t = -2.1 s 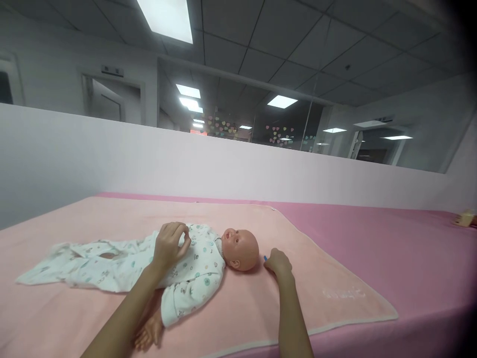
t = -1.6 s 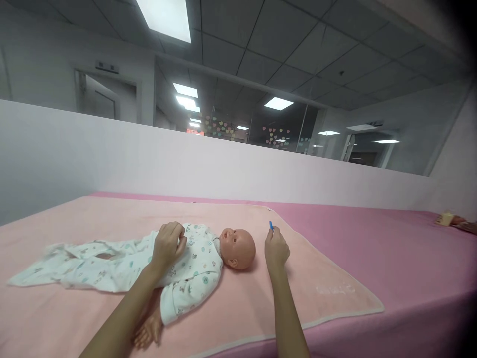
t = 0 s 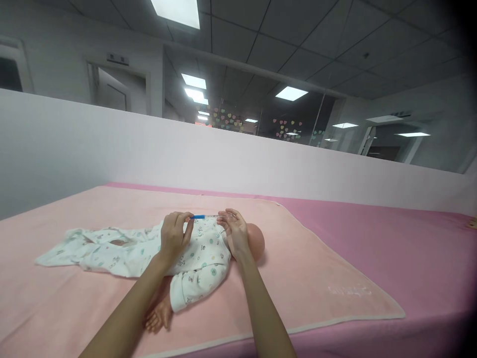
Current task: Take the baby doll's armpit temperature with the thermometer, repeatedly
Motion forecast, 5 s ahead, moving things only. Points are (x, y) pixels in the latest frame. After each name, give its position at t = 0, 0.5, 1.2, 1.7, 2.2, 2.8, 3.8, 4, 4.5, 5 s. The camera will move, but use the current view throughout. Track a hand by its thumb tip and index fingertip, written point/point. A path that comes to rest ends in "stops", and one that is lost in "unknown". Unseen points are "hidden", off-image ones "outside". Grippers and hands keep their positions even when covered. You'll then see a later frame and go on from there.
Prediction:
thermometer with blue end: (206, 217) (206, 216) (205, 214) (222, 193) (243, 190) (239, 178) (225, 171) (244, 189) (212, 213) (229, 217)
left hand: (191, 221)/(192, 216) (192, 220)/(193, 213) (190, 218)/(192, 211) (185, 221)/(187, 220) (184, 228)/(185, 227) (189, 224)/(192, 225) (191, 227)/(195, 226) (190, 227)/(194, 227) (194, 223)/(193, 218) (197, 224)/(199, 223)
right hand: (227, 214)/(228, 210) (230, 213)/(230, 213) (227, 215)/(227, 213) (243, 199)/(244, 198) (258, 183)/(260, 182) (258, 172)/(260, 171) (244, 174)/(242, 175) (240, 187)/(240, 186) (232, 211)/(233, 211) (250, 222)/(251, 221)

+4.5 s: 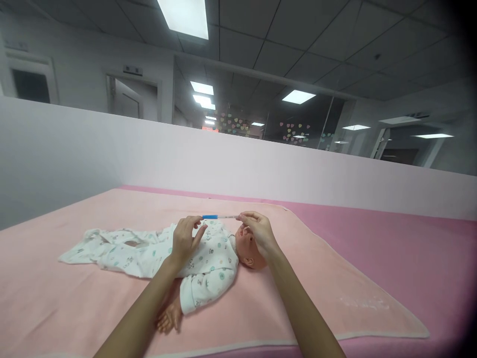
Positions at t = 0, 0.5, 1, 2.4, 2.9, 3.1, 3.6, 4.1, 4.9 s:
thermometer with blue end: (221, 217) (237, 221) (292, 259) (286, 266) stops
white patterned baby onesie: (161, 253) (161, 253) (161, 253) (171, 251) (171, 253) (170, 253) (165, 253) (162, 254) (160, 254)
left hand: (203, 226)/(203, 221) (206, 227)/(208, 226) (211, 233)/(216, 235) (226, 231)/(226, 238) (225, 232)/(225, 238) (224, 232)/(224, 237) (225, 233)/(225, 239) (214, 235)/(217, 238) (203, 241)/(208, 241)
right hand: (241, 215)/(241, 216) (258, 227)/(259, 226) (304, 263)/(305, 266) (230, 244)/(226, 244) (228, 242)/(226, 245) (227, 242)/(225, 245) (228, 240)/(226, 244) (229, 242)/(227, 239) (212, 243)/(209, 243)

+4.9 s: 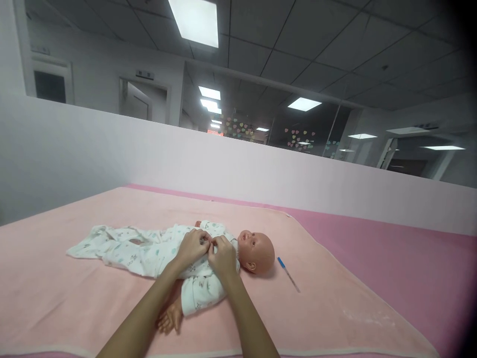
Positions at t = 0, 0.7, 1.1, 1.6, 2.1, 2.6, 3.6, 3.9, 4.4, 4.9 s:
left hand: (206, 242)/(211, 243) (209, 238)/(212, 241) (211, 237)/(212, 241) (211, 236)/(214, 241) (210, 236)/(214, 239) (209, 239)/(214, 237) (192, 235)/(192, 244) stops
right hand: (214, 245)/(212, 245) (214, 243)/(209, 243) (213, 243)/(210, 242) (214, 242)/(211, 244) (214, 241)/(214, 238) (216, 240)/(213, 238) (216, 242)/(212, 242) (199, 246)/(197, 246) (196, 242)/(195, 241) (197, 242)/(192, 241)

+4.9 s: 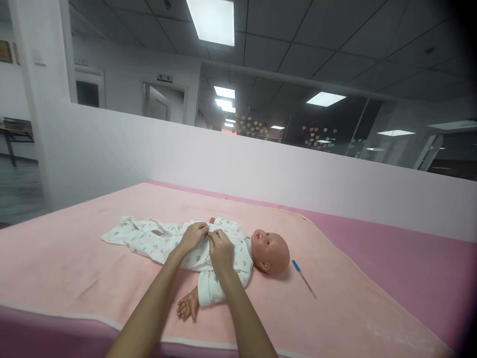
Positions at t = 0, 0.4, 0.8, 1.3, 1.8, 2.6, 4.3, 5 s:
white patterned baby onesie: (177, 244) (177, 245) (178, 244) (177, 244) (177, 240) (194, 242) (194, 241) (197, 240)
left hand: (207, 229)/(206, 236) (206, 230)/(206, 236) (206, 231)/(209, 235) (207, 230)/(209, 235) (202, 218)/(204, 211) (240, 236)/(241, 236) (236, 218)/(239, 218) (237, 220)/(239, 219)
right hand: (212, 236)/(207, 235) (211, 236)/(208, 236) (211, 236)/(210, 235) (213, 237)/(209, 233) (270, 238)/(263, 233) (312, 283)/(310, 287) (244, 230)/(238, 230) (250, 225)/(246, 224)

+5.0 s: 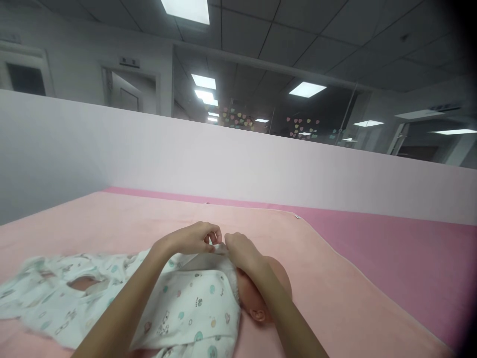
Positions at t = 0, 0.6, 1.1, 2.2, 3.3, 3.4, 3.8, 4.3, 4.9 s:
left hand: (213, 249)/(218, 246) (210, 235)/(209, 236) (213, 239)/(204, 246) (216, 263)/(209, 248) (216, 260)/(208, 248) stops
right hand: (234, 249)/(228, 248) (233, 253)/(226, 253) (232, 256)/(227, 257) (273, 250)/(258, 257) (271, 251)/(252, 258) (270, 251)/(249, 263) (270, 250)/(251, 254) stops

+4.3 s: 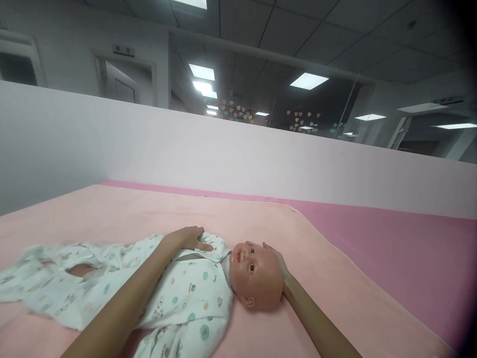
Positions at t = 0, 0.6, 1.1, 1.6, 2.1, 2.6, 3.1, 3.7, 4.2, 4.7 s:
thermometer with blue end: hidden hidden hidden hidden hidden hidden hidden hidden (252, 223) (230, 213)
white patterned baby onesie: (135, 282) (135, 282) (135, 282) (135, 282) (135, 282) (130, 282) (131, 283) (128, 281) (125, 284) (133, 286)
left hand: (210, 249)/(203, 240) (211, 249)/(203, 240) (211, 248)/(203, 240) (210, 248)/(206, 237) (211, 242)/(206, 232) (205, 260)/(213, 246) (206, 231)/(214, 236) (208, 234)/(216, 234) (211, 250)/(219, 248) (205, 234)/(214, 219)
right hand: (262, 243)/(245, 245) (261, 242)/(246, 242) (261, 243)/(241, 256) (262, 243)/(240, 255) (252, 224)/(249, 234) (215, 213)/(219, 227) (219, 243)/(209, 248) (215, 247)/(208, 247) (278, 230)/(262, 220) (263, 218)/(244, 211)

